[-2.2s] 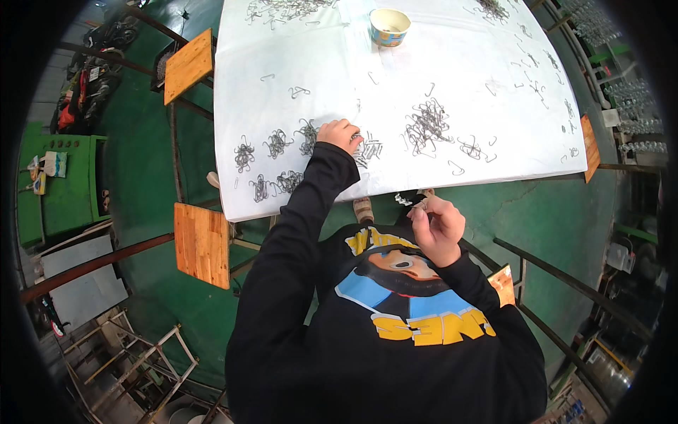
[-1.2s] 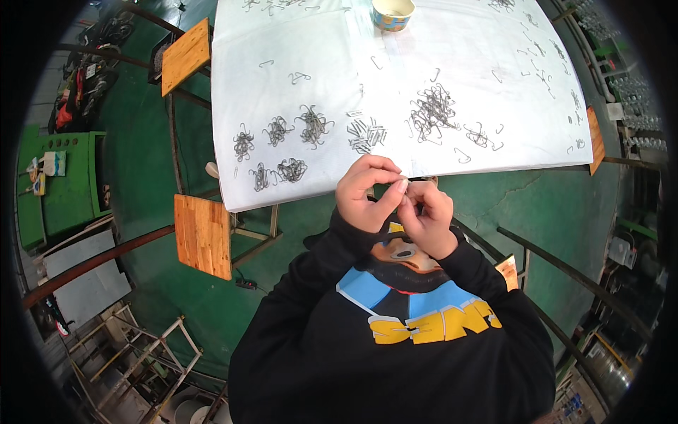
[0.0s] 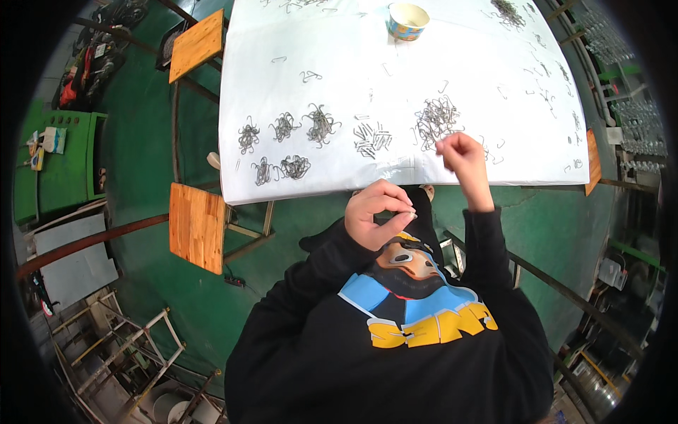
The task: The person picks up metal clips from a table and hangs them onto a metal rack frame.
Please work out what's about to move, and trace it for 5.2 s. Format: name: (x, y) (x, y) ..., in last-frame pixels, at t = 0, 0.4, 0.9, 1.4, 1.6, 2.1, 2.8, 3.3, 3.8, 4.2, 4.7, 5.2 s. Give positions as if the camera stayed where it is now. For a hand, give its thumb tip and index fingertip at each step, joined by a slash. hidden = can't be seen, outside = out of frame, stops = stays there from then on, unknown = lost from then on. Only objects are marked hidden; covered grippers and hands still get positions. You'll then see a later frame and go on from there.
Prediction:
chain of metal hooks and clips: (412, 213) (403, 204) (408, 204) (395, 199) (394, 199) (386, 196) (383, 198) (402, 205) (396, 205) (397, 193) (390, 185) (394, 191)
wire hook: (438, 145) (414, 202) (426, 219) hidden hidden hidden hidden hidden hidden hidden hidden hidden
small flat metal clip: hidden hidden (361, 115) (362, 114) (375, 114) (385, 175) hidden hidden hidden hidden hidden hidden
wire hook: hidden hidden hidden hidden hidden hidden hidden hidden hidden (430, 149) (399, 177) (410, 185)
left hand: (408, 214)/(407, 211) (398, 205)/(392, 203) (387, 202)/(385, 191) (368, 115)/(366, 111) (372, 113)/(369, 113) (381, 176)/(379, 177) (389, 194)/(379, 197) (400, 210)/(391, 208) (394, 207)/(390, 206) (397, 199)/(393, 198) (389, 189)/(386, 189) (391, 196)/(387, 195)
right hand: (438, 145)/(442, 151) (405, 209)/(417, 217) (409, 216)/(423, 226) (403, 213)/(415, 217) (406, 206)/(417, 214) (390, 206)/(397, 207) (380, 209)/(388, 207) (429, 124)/(436, 125) (447, 121)/(446, 125) (429, 151)/(432, 150) (397, 185)/(394, 188) (401, 194)/(408, 200)

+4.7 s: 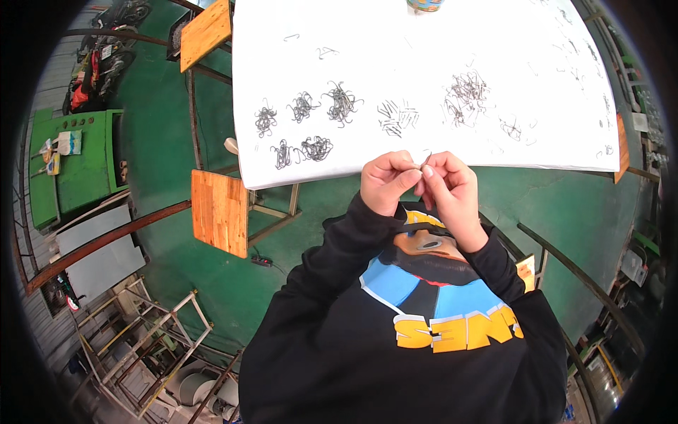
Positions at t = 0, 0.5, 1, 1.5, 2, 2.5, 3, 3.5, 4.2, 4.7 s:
chain of metal hooks and clips: (417, 170) (423, 176) (421, 189) (411, 192) (422, 181) (426, 182) (425, 171) (432, 182) stops
wire hook: (427, 160) (440, 169) (440, 213) hidden hidden hidden hidden hidden hidden hidden
small flat metal clip: hidden hidden (396, 131) (394, 124) (426, 131) (436, 157) (430, 157) hidden hidden hidden
wire hook: hidden hidden hidden hidden hidden hidden hidden (466, 126) (466, 131) (446, 170)
left hand: (416, 174)/(414, 174) (419, 180)/(414, 179) (391, 137)/(392, 125) (391, 126)/(384, 118) (420, 137)/(423, 138) (431, 166)/(431, 169) (425, 165)/(425, 165) (431, 192)/(428, 184) (428, 187)/(425, 181) (428, 183)/(423, 178)
right hand: (425, 168)/(422, 173) (430, 179)/(437, 186) (428, 203)/(432, 201) (423, 205)/(427, 203) (429, 190)/(433, 188) (429, 183)/(431, 179) (423, 182)/(423, 172) (471, 134)/(470, 131) (458, 141)/(460, 151) (444, 175)/(450, 179)

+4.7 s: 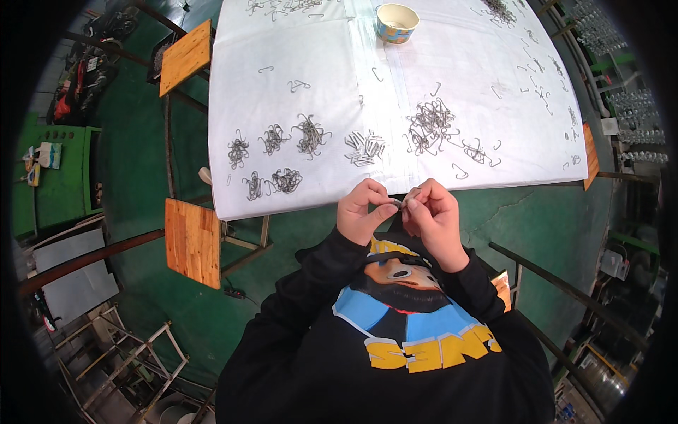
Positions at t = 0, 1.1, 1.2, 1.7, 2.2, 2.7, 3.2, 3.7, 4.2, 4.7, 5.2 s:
chain of metal hooks and clips: (398, 205) (382, 206) (383, 206) (391, 205) (394, 199) (397, 195) (388, 202) (383, 203) (384, 198) (384, 198) (378, 200)
small flat metal clip: hidden (370, 152) (366, 155) (394, 193) (394, 189) (394, 192) hidden hidden hidden hidden hidden
wire hook: hidden hidden hidden hidden hidden hidden hidden hidden (426, 147) (432, 149) (419, 172)
left hand: (394, 211)/(390, 207) (370, 160)/(370, 156) (368, 157)/(366, 155) (388, 198)/(387, 198) (389, 194)/(387, 191) (390, 197)/(387, 193) (385, 203)/(382, 200) (381, 204)/(376, 201) (380, 200)/(379, 197) stops
right hand: (409, 202)/(415, 206) (397, 219)/(397, 215) (397, 217)/(398, 214) (393, 211)/(394, 206) (396, 211)/(396, 202) (396, 208)/(394, 199) (432, 141)/(435, 138) (437, 141)/(434, 137) (430, 146)/(434, 147) (432, 150)/(432, 151) (422, 176)/(421, 177)

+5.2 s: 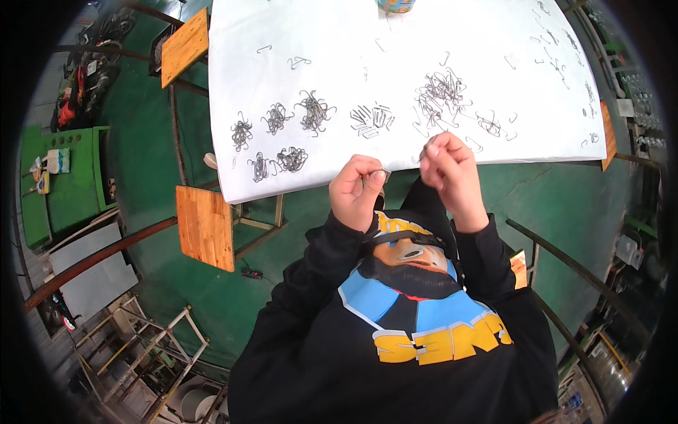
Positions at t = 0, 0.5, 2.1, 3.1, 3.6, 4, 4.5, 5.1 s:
chain of metal hooks and clips: (385, 177) (385, 174) (407, 177) (404, 191) (399, 180) (396, 172) (381, 173) (388, 183)
wire hook: (428, 145) (400, 163) hidden hidden hidden hidden hidden hidden
wire hook: hidden hidden hidden (423, 111) (441, 127) (409, 171) (511, 124) hidden
left hand: (382, 175)/(380, 175) (381, 173)/(376, 174) (401, 154)/(403, 155) (400, 191)/(395, 188) (395, 181)/(392, 179) (392, 175)/(387, 174) (379, 174)/(374, 175) (389, 182)/(383, 183)
right hand: (431, 149)/(430, 151) (397, 171)/(405, 176) (412, 185)/(414, 180) (432, 122)/(431, 121) (445, 129)/(442, 133) (419, 169)/(414, 168) (503, 132)/(506, 131) (455, 115)/(458, 116)

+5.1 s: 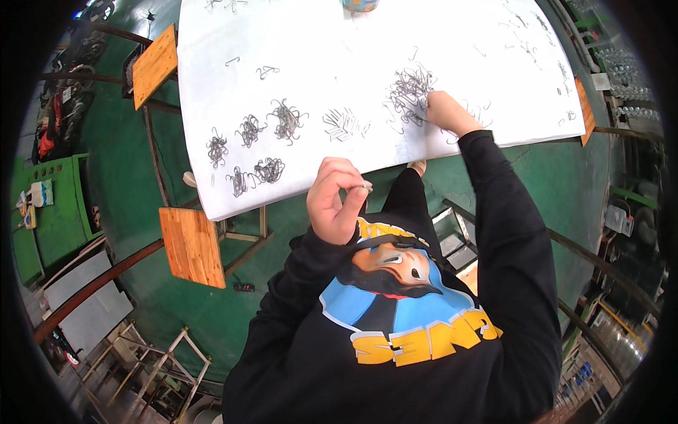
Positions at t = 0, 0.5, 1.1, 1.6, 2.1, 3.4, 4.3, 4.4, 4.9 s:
chain of metal hooks and clips: (367, 188) (385, 182) (415, 204) (433, 304) outside outside outside outside hidden
wire hook: (426, 102) (421, 186) hidden hidden hidden hidden hidden hidden hidden
left hand: (367, 187)/(361, 187) (403, 178)/(401, 179) (471, 300)/(463, 289) (442, 398)/(473, 376) (369, 273)/(371, 265) (369, 228)/(369, 222) (369, 236)/(366, 231) (370, 243)/(366, 238) (344, 235)/(350, 231)
right hand: (429, 109)/(431, 109) (417, 194)/(415, 186) (458, 309)/(472, 317) (443, 400)/(448, 408) outside outside outside outside (337, 302)/(338, 296)

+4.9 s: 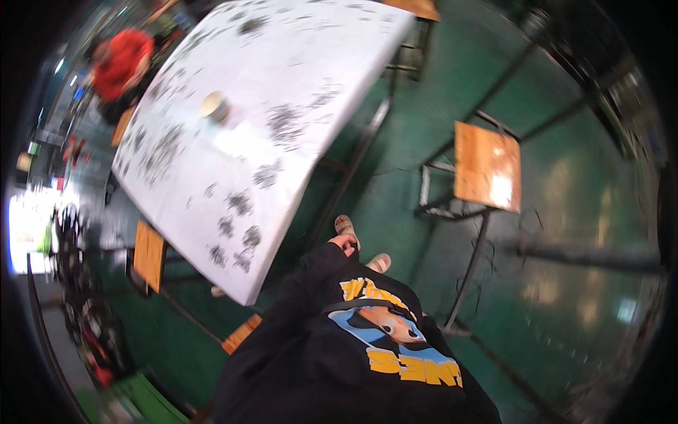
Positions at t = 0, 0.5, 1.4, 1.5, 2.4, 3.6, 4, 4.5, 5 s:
small flat metal clip: hidden hidden (279, 187) (275, 189) (288, 157) (309, 114) hidden hidden hidden
wire hook: hidden hidden (295, 124) (295, 121) (287, 141) (314, 109) (307, 134) hidden hidden
small flat metal clip: hidden hidden hidden hidden hidden (281, 172) (301, 135) (298, 138) (301, 147)
left hand: (352, 249)/(354, 242) (289, 194)/(281, 181) (283, 188)/(276, 189) (280, 186)/(274, 188) (286, 159)/(288, 160) (284, 171)/(282, 174) (295, 139)/(296, 138) (297, 143)/(296, 139) (299, 154)/(298, 150)
right hand: (407, 305)/(404, 301) (411, 216)/(416, 215) (303, 123)/(305, 123) (302, 119)/(303, 118) (291, 136)/(291, 140) (315, 113)/(311, 110) (314, 133)/(309, 131) (309, 118)/(303, 114) (292, 121)/(293, 122)

